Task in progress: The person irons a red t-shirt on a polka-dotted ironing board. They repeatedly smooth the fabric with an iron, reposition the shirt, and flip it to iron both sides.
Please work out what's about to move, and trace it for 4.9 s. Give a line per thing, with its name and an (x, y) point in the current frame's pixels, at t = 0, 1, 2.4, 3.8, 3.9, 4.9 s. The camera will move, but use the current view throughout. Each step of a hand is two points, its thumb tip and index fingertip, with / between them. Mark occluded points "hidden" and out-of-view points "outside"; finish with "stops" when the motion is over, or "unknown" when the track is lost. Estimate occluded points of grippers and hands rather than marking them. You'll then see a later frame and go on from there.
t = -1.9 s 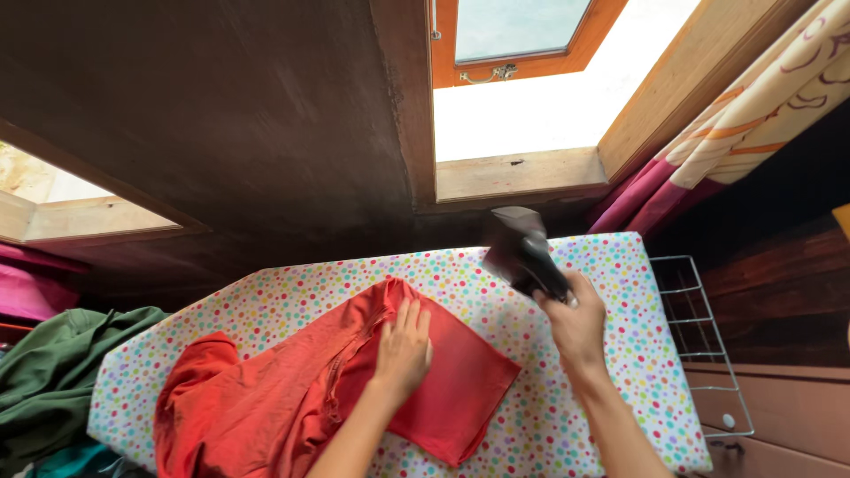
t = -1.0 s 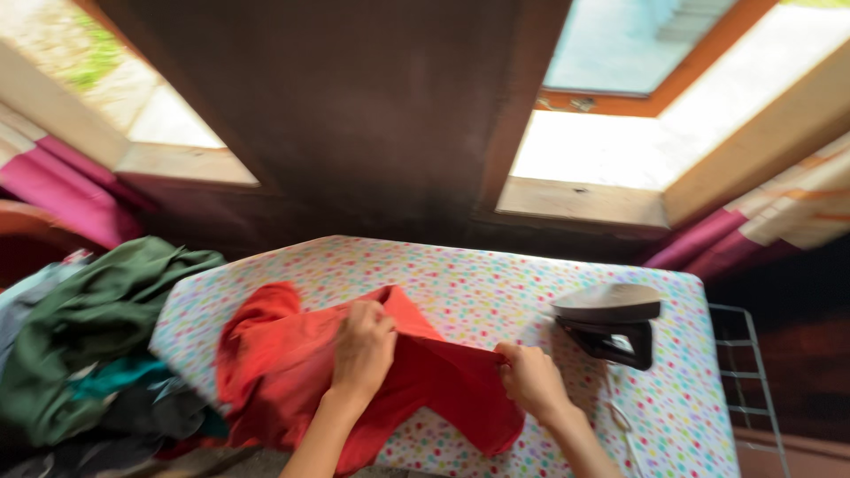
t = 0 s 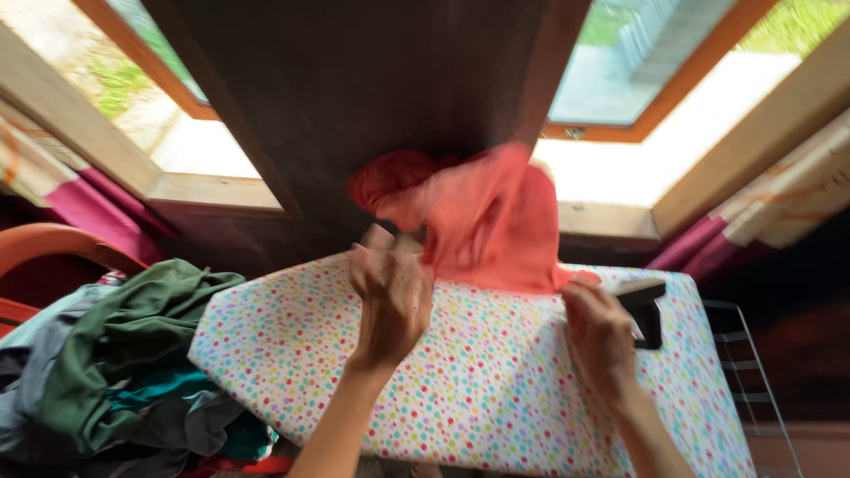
red t-shirt: (478, 223) (470, 334) (473, 324) stops
black clothes iron: (641, 311) (641, 311) (518, 335) (565, 349) (562, 343) (541, 379)
left hand: (420, 272)/(414, 257) (466, 443)/(443, 426) (460, 432)/(458, 413) (512, 422)/(494, 366) (514, 420)/(494, 363) (441, 457)/(440, 385)
right hand: (570, 298)/(568, 293) (626, 367)/(655, 349) (512, 319)/(519, 325) (568, 370)/(575, 359) (565, 356)/(571, 346) (546, 388)/(552, 384)

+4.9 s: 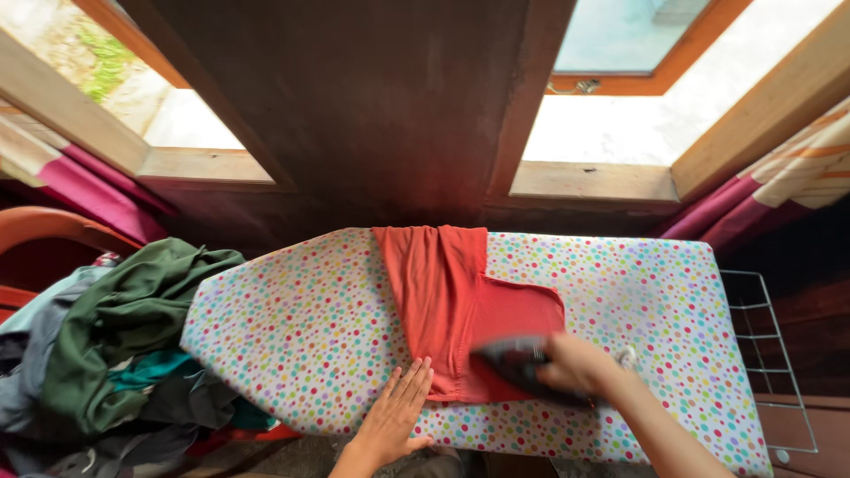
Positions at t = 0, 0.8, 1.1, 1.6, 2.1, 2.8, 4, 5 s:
black clothes iron: (534, 368) (535, 387) (542, 385) (542, 392) (552, 329) (536, 339) (514, 389) (574, 299)
left hand: (432, 442)/(430, 370) (402, 393)/(405, 370) (421, 417)/(416, 394) (450, 395)/(439, 375) (545, 397)/(509, 358) (520, 408)/(493, 357) (460, 387)/(456, 383) (517, 401)/(494, 351)
right hand: (540, 373)/(548, 368) (539, 382)/(532, 368) (542, 378)/(535, 366) (543, 388)/(540, 374) (555, 309)/(558, 306) (537, 330)/(543, 325) (513, 370)/(532, 372) (575, 282)/(589, 282)

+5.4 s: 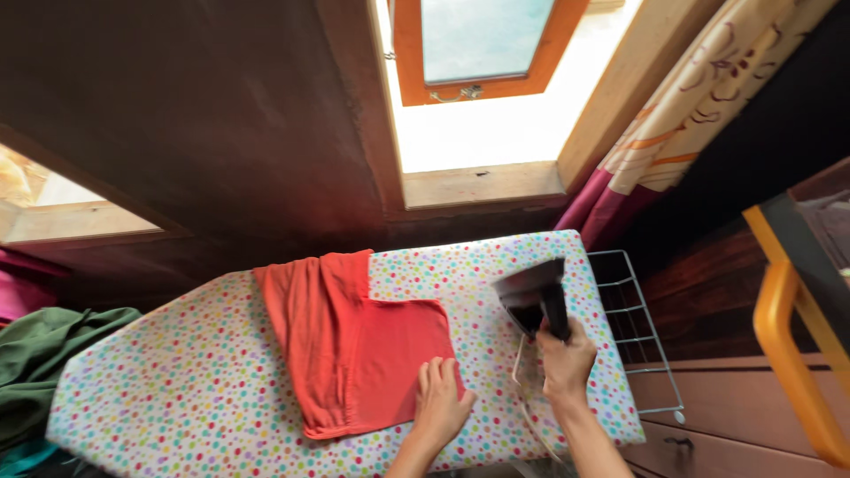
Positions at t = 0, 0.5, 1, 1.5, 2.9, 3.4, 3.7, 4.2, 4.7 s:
red t-shirt: (352, 343) (352, 343) (352, 343) (352, 343) (353, 325) (274, 250) (234, 209) (281, 339) (262, 341)
black clothes iron: (535, 297) (560, 318) (521, 301) (571, 294) (537, 324) stops
left hand: (470, 392)/(448, 360) (377, 430)/(359, 404) (404, 433)/(401, 411) (590, 439)/(598, 440) (370, 383)/(364, 382) (66, 272)/(96, 243) outside (181, 374)/(182, 365) (300, 377)/(310, 361)
right hand: (538, 332)/(544, 325) (555, 355)/(561, 346) (524, 335)/(525, 328) (569, 340)/(570, 334) (439, 408)/(438, 403) (315, 294)/(323, 264) (403, 173)/(400, 157) (361, 399)/(365, 377) (458, 356)/(450, 355)

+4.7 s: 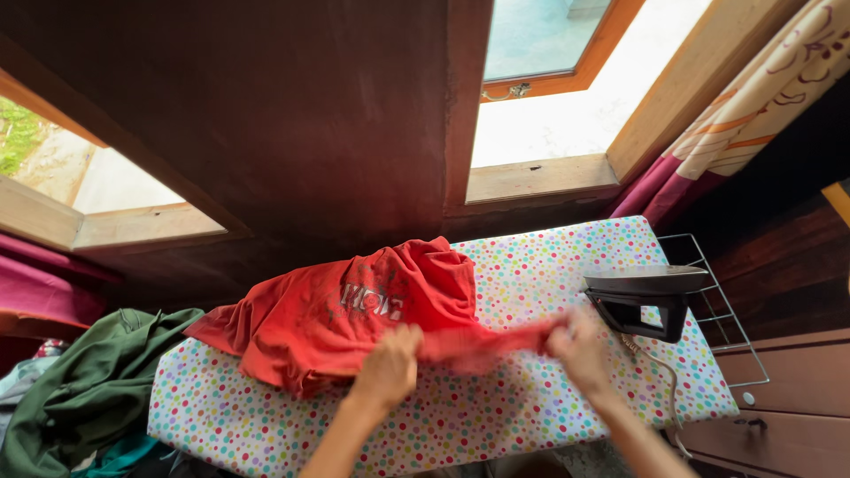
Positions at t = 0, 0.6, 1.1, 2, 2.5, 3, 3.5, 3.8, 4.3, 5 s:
red t-shirt: (365, 323) (399, 332) (417, 319) (410, 314) (394, 319) (388, 318) (394, 325) stops
black clothes iron: (643, 300) (643, 300) (643, 300) (643, 300) (629, 293) (564, 330) (572, 349) (550, 344) (531, 325) (602, 357)
left hand: (409, 355)/(416, 340) (506, 347)/(498, 340) (556, 299)/(554, 295) (547, 295)/(550, 279) (508, 302)/(504, 291) (509, 300)/(500, 290) (498, 312)/(507, 290) (499, 426)/(498, 404) (477, 425)/(481, 418) (547, 378)/(527, 325)
right hand: (557, 332)/(548, 331) (571, 398)/(580, 394) (597, 390)/(606, 387) (620, 353)/(644, 353) (620, 292)/(624, 313) (562, 305)/(571, 319) (561, 329)/(573, 341) (542, 323)/(557, 338) (526, 294)/(535, 323) (594, 335)/(612, 346)

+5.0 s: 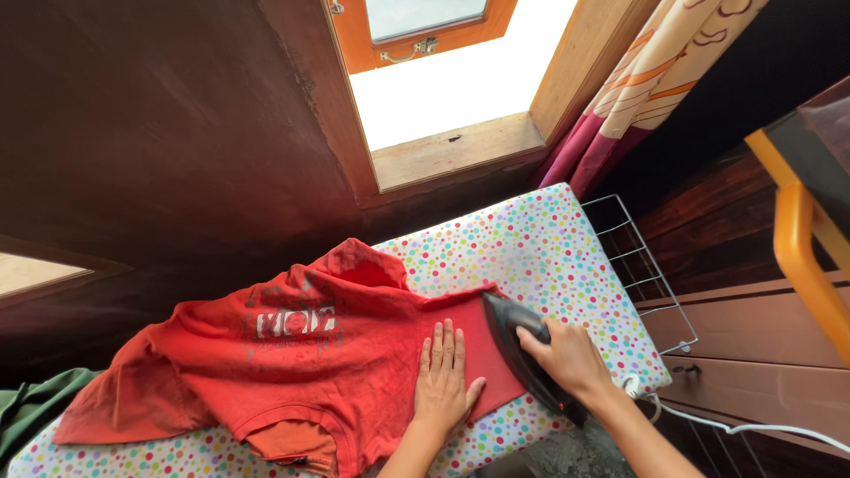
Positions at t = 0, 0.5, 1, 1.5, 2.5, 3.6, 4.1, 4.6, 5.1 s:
black clothes iron: (531, 353) (494, 321) (479, 326) (471, 364) (451, 413) (444, 414) (473, 393) (483, 342) (482, 320)
left hand: (484, 379)/(455, 328) (485, 420)/(462, 366) (469, 456)/(464, 399) (417, 457)/(420, 438) (393, 467)/(409, 431) (394, 459)/(401, 429) (424, 396)/(418, 384) (469, 414)/(446, 363) (476, 411)/(447, 360)
right hand: (520, 331)/(542, 337) (476, 320)/(494, 307) (458, 325)/(480, 320) (458, 332)/(474, 359) (449, 386)/(460, 398) (436, 388)/(452, 400) (465, 365)/(480, 379) (477, 321)/(494, 333) (468, 290)/(487, 305)

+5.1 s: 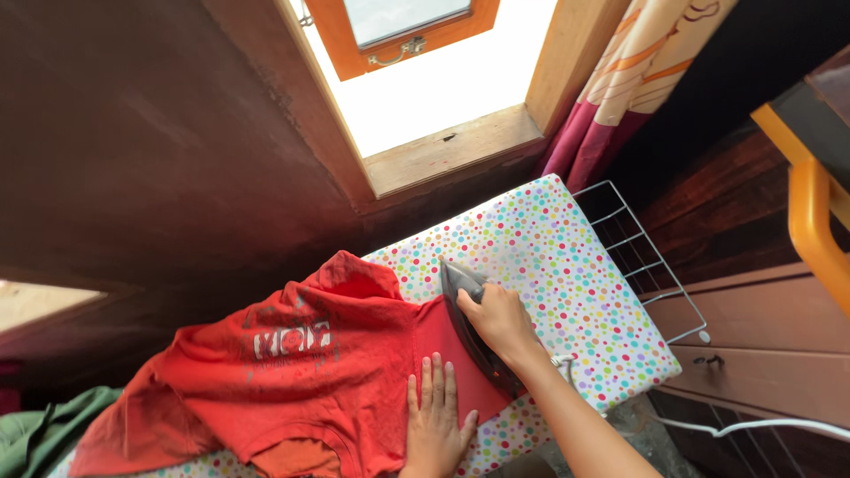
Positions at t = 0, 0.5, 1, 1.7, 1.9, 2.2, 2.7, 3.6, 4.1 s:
black clothes iron: (478, 321) (491, 340) (527, 362) (495, 312) (494, 311) (481, 318) (498, 363) (504, 350) (458, 379)
left hand: (478, 414)/(445, 364) (474, 411)/(443, 361) (428, 315)/(428, 286) (421, 308)/(413, 285) (424, 336)/(425, 315) (446, 428)/(431, 399) (437, 417)/(415, 393) (514, 466)/(472, 411) (420, 440)/(408, 406)
right hand: (460, 292)/(482, 305) (473, 309)/(494, 321) (509, 367)/(527, 347) (474, 315)/(490, 301) (470, 315)/(493, 305) (466, 334)/(490, 320) (497, 408)/(512, 380) (479, 330)/(498, 334) (435, 345)/(448, 370)

